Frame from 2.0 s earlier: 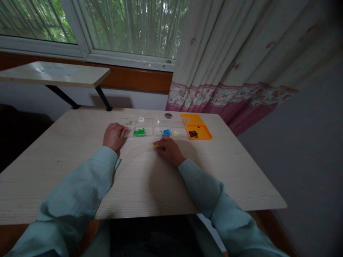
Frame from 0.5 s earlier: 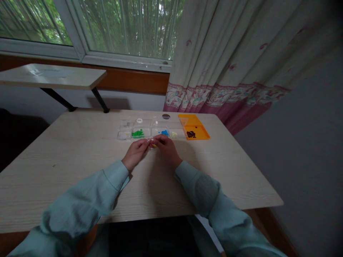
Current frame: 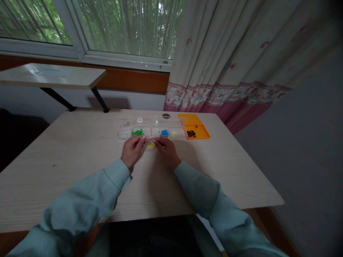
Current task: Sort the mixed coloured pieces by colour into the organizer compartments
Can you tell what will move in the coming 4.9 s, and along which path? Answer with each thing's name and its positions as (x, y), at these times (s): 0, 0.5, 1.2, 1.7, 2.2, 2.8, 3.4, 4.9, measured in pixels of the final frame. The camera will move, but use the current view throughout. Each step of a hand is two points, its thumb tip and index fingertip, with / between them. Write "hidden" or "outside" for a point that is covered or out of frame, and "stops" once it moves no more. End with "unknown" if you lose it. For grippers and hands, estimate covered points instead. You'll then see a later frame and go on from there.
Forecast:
left hand: (145, 138)/(146, 144) (122, 129)/(121, 134) (123, 131)/(124, 131) (141, 138)/(143, 137) (152, 146)/(153, 141) (137, 136)/(138, 136) (124, 130)/(123, 134) (144, 139)/(144, 140)
right hand: (154, 141)/(151, 141) (156, 146)/(155, 145) (156, 145)/(155, 147) (156, 139)/(155, 142) (153, 142)/(151, 146) (161, 141)/(160, 141) (159, 146)/(158, 148) (159, 139)/(157, 141)

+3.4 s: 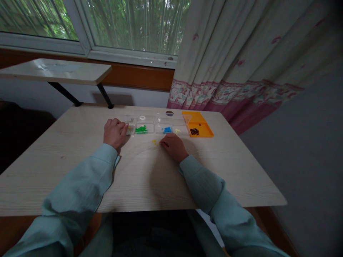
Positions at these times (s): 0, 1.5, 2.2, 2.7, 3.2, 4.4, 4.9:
left hand: (127, 126)/(126, 130) (148, 135)/(147, 137) (126, 125)/(125, 127) (129, 126)/(131, 125) (155, 142)/(156, 137) (128, 124)/(126, 128) (126, 123)/(128, 122)
right hand: (162, 143)/(161, 145) (161, 136)/(160, 138) (161, 142)/(160, 143) (162, 137)/(163, 140) (157, 140)/(157, 142) (159, 146)/(158, 147) (161, 139)/(161, 141)

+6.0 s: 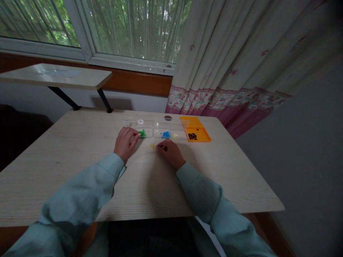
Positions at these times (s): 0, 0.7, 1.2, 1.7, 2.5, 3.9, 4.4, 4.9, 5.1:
left hand: (141, 136)/(139, 137) (125, 129)/(126, 129) (151, 145)/(154, 140) (145, 139)/(144, 139) (126, 130)/(125, 131) (146, 141)/(146, 141) (129, 131)/(129, 132) (125, 130)/(126, 129) (125, 130)/(127, 128)

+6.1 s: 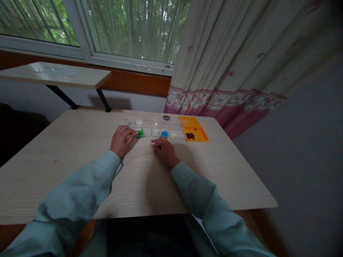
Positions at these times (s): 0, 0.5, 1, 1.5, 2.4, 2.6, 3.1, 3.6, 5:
left hand: (137, 134)/(137, 135) (123, 128)/(121, 129) (124, 129)/(123, 129) (151, 145)/(153, 141) (150, 146)/(152, 144) (150, 146)/(152, 145) (123, 130)/(123, 129) (119, 127)/(121, 124) (130, 131)/(132, 121)
right hand: (154, 145)/(152, 142) (154, 144)/(153, 145) (156, 141)/(156, 143) (153, 141)/(154, 145) (153, 142)/(152, 148) (152, 142)/(152, 149) (159, 138)/(156, 144) (160, 138)/(158, 143) (163, 135)/(160, 140)

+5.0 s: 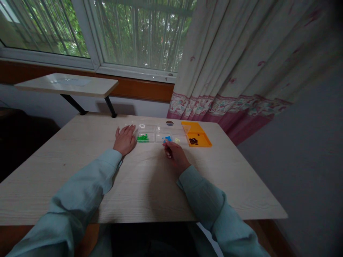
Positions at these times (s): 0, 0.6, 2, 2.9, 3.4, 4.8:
left hand: (135, 136)/(137, 126) (147, 133)/(149, 125) (153, 146)/(152, 133) (153, 147)/(157, 138) stops
right hand: (167, 141)/(164, 145) (175, 132)/(172, 137) (167, 145)/(164, 139) (187, 132)/(184, 126) (182, 153)/(181, 142) unknown

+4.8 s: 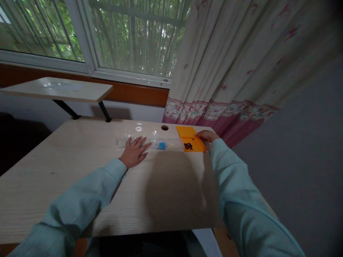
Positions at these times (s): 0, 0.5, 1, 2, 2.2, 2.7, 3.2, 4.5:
orange hinged plastic case: hidden (194, 141) (194, 145) (191, 148) stops
clear box with cream pieces: (174, 145) (174, 145) (174, 145) (175, 145) (177, 140) (191, 141) stops
clear box with blue pieces: (159, 144) (159, 144) (159, 144) (159, 144) (159, 144) (159, 144) (160, 143) (198, 142)
clear box with green pieces: (141, 141) (141, 141) (141, 141) (141, 141) (141, 141) (141, 141) (141, 141) (150, 143)
small clear box for yellow pieces: (122, 143) (122, 143) (122, 143) (122, 143) (122, 143) (122, 143) (122, 143) (131, 145)

